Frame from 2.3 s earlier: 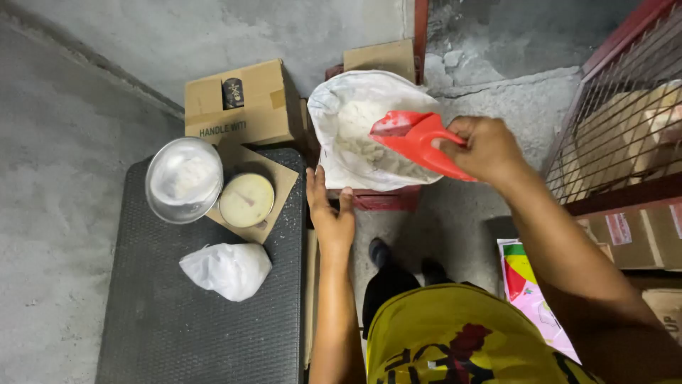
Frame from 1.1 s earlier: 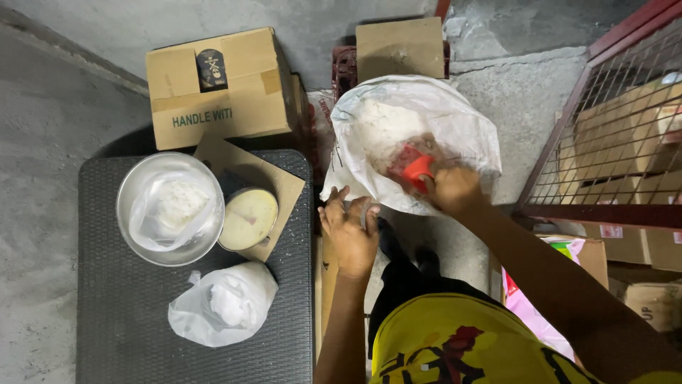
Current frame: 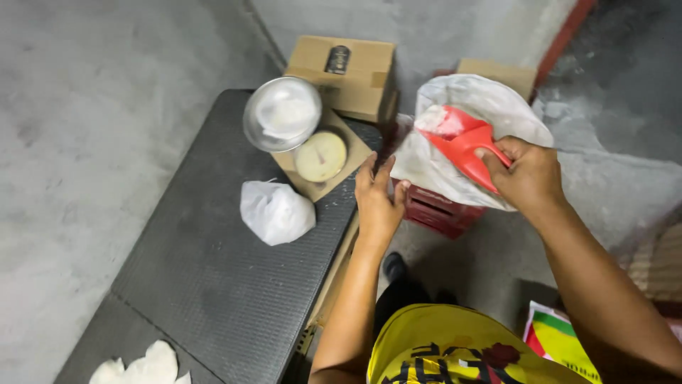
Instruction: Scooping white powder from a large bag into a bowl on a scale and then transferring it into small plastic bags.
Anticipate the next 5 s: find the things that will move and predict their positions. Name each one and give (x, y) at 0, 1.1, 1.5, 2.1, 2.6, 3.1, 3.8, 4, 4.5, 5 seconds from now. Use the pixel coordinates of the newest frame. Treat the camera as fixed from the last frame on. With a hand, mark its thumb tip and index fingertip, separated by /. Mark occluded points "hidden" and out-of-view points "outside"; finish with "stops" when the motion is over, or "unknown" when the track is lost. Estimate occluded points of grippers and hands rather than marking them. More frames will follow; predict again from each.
red plastic scoop: (465, 144) (294, 126) (318, 99) (494, 143) (458, 164) (474, 184) (454, 174) (445, 172) (455, 146) (358, 115)
small plastic bag of white powder: (285, 112) (268, 127) (278, 119) (279, 108) stops
left hand: (405, 183)/(392, 157) (281, 148)/(271, 133) (275, 147)/(256, 130) (417, 162)/(401, 134) (429, 180)/(422, 156) (424, 181)/(420, 154) (426, 182)/(416, 157) (423, 180)/(412, 157) (410, 166)/(394, 138) (321, 154)/(293, 134)
right hand: (479, 154)/(491, 151) (285, 115)/(289, 115) (303, 101)/(311, 92) (501, 136)/(508, 139) (465, 163)/(477, 161) (477, 178)/(487, 177) (452, 175)/(463, 175) (451, 175)/(461, 172) (470, 151)/(480, 145) (362, 115)/(372, 102)

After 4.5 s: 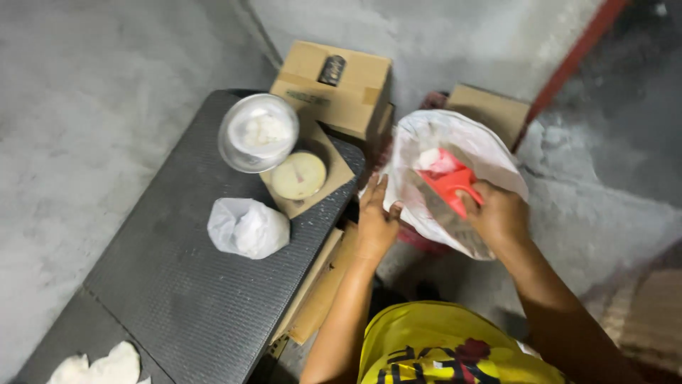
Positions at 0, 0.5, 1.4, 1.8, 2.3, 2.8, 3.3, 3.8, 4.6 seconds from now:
red plastic scoop: (449, 178) (350, 145) (439, 143) (468, 185) (476, 203) (476, 203) hidden hidden hidden
small plastic bag of white powder: (262, 130) (262, 130) (262, 130) (262, 130) (262, 130) (262, 130) (268, 161) (177, 202) outside
left hand: (400, 205)/(384, 175) (309, 188)/(280, 167) (386, 210)/(366, 178) (433, 219)/(411, 183) (347, 217)/(303, 186) (279, 182)/(244, 158) (253, 177)/(248, 167) (182, 251)/(168, 235) outside
right hand: (461, 195)/(472, 188) (351, 160)/(362, 145) (422, 174)/(429, 175) (448, 215)/(463, 188) (386, 204)/(446, 146) (301, 181)/(304, 146) (277, 148)/(282, 135) (200, 151)/(187, 163) (200, 349)/(208, 354)

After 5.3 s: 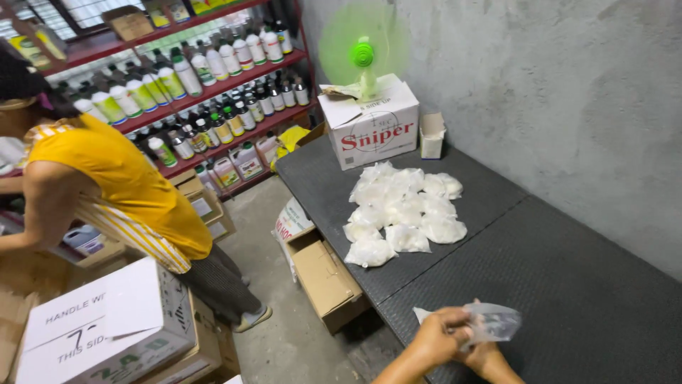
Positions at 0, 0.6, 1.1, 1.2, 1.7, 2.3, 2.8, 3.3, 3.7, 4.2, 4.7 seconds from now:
small plastic bag of white powder: (474, 323) (451, 334) (454, 327) (451, 327) (459, 347) (451, 330) (443, 344) (445, 328) (466, 362) (449, 338) (451, 347)
left hand: (469, 333)/(470, 317) (446, 317)/(452, 308) (450, 343)/(432, 295) (460, 349)/(452, 309) (470, 333)/(472, 320) (455, 337)/(461, 343) (457, 345)/(465, 347) (472, 363)/(459, 371) (468, 366)/(468, 361) (470, 376)/(468, 363) (472, 368)/(462, 355)
right hand: (451, 338)/(467, 303) (482, 306)/(476, 294) (461, 317)/(452, 315) (448, 322)/(442, 321) (452, 340)/(451, 322) (462, 318)/(460, 301) (466, 376)/(456, 374) (473, 355)/(442, 335) (472, 350)/(471, 361) (458, 380)/(477, 317) (475, 371)/(462, 337)

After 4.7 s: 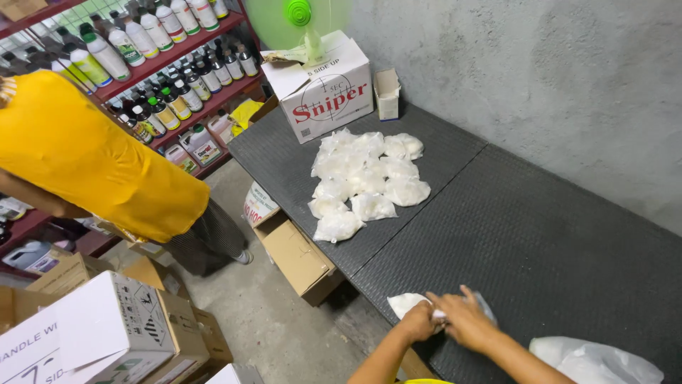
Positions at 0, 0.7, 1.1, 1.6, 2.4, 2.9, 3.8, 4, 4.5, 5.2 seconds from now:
small plastic bag of white powder: (421, 308) (433, 288) (426, 287) (420, 273) (432, 282) (434, 283) (433, 295) (433, 297) (437, 296) (369, 226)
left hand: (443, 322)/(433, 311) (423, 281)/(422, 281) (422, 282)/(422, 276) (430, 262)/(429, 259) (425, 268)/(429, 265) (439, 280)/(442, 275) (432, 288)/(434, 291) (431, 289)/(433, 291) (427, 293)/(422, 284) (362, 230)/(358, 232)
right hand: (443, 329)/(429, 299) (443, 270)/(435, 271) (437, 275)/(425, 268) (441, 299)/(429, 299) (448, 273)/(438, 275) (446, 287)/(447, 276) (439, 294)/(441, 290) (438, 293)/(440, 292) (440, 283)/(439, 284) (382, 218)/(382, 218)

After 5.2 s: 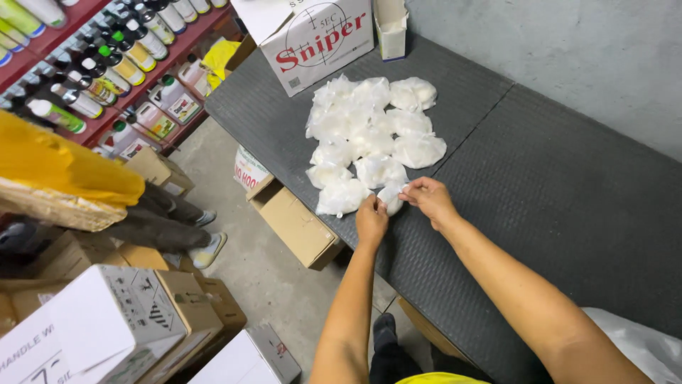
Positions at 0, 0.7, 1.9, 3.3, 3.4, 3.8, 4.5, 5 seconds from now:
small plastic bag of white powder: (391, 197) (408, 177) (450, 202) (450, 202) (450, 202) (450, 202) hidden hidden
left hand: (383, 203)/(378, 205) (406, 171)/(396, 156) outside (635, 373)/(650, 379) outside outside outside outside
right hand: (406, 188)/(406, 188) (424, 180)/(435, 162) outside outside outside outside outside outside

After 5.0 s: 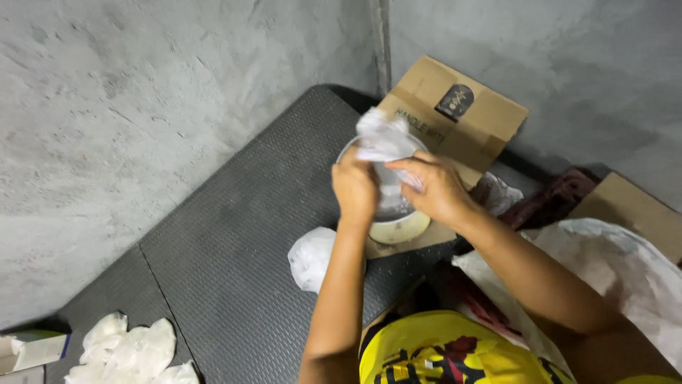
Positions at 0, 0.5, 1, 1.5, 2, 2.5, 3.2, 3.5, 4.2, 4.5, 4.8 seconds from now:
empty clear plastic bag: (386, 151) (376, 158) (406, 149) (386, 157) (391, 159) (388, 175) (376, 169) (371, 171) (367, 171) (370, 175) (379, 177)
left hand: (368, 167)/(373, 162) (371, 170)/(359, 169) (396, 190)/(400, 179) (360, 173)/(359, 148) (355, 182)/(369, 164) (352, 188)/(359, 164) (361, 178)/(358, 161) (341, 188)/(345, 159) (389, 198)/(371, 196) (397, 206)/(373, 208) (405, 211)/(392, 197)
right hand: (404, 184)/(395, 165) (393, 172)/(390, 146) (418, 156)/(436, 117) (418, 169)/(404, 162) (428, 166)/(409, 135) (425, 178)/(414, 162) (389, 163)/(388, 162) (394, 166)/(387, 164) (394, 188)/(384, 160) (399, 188)/(389, 172) (405, 190)/(397, 180)

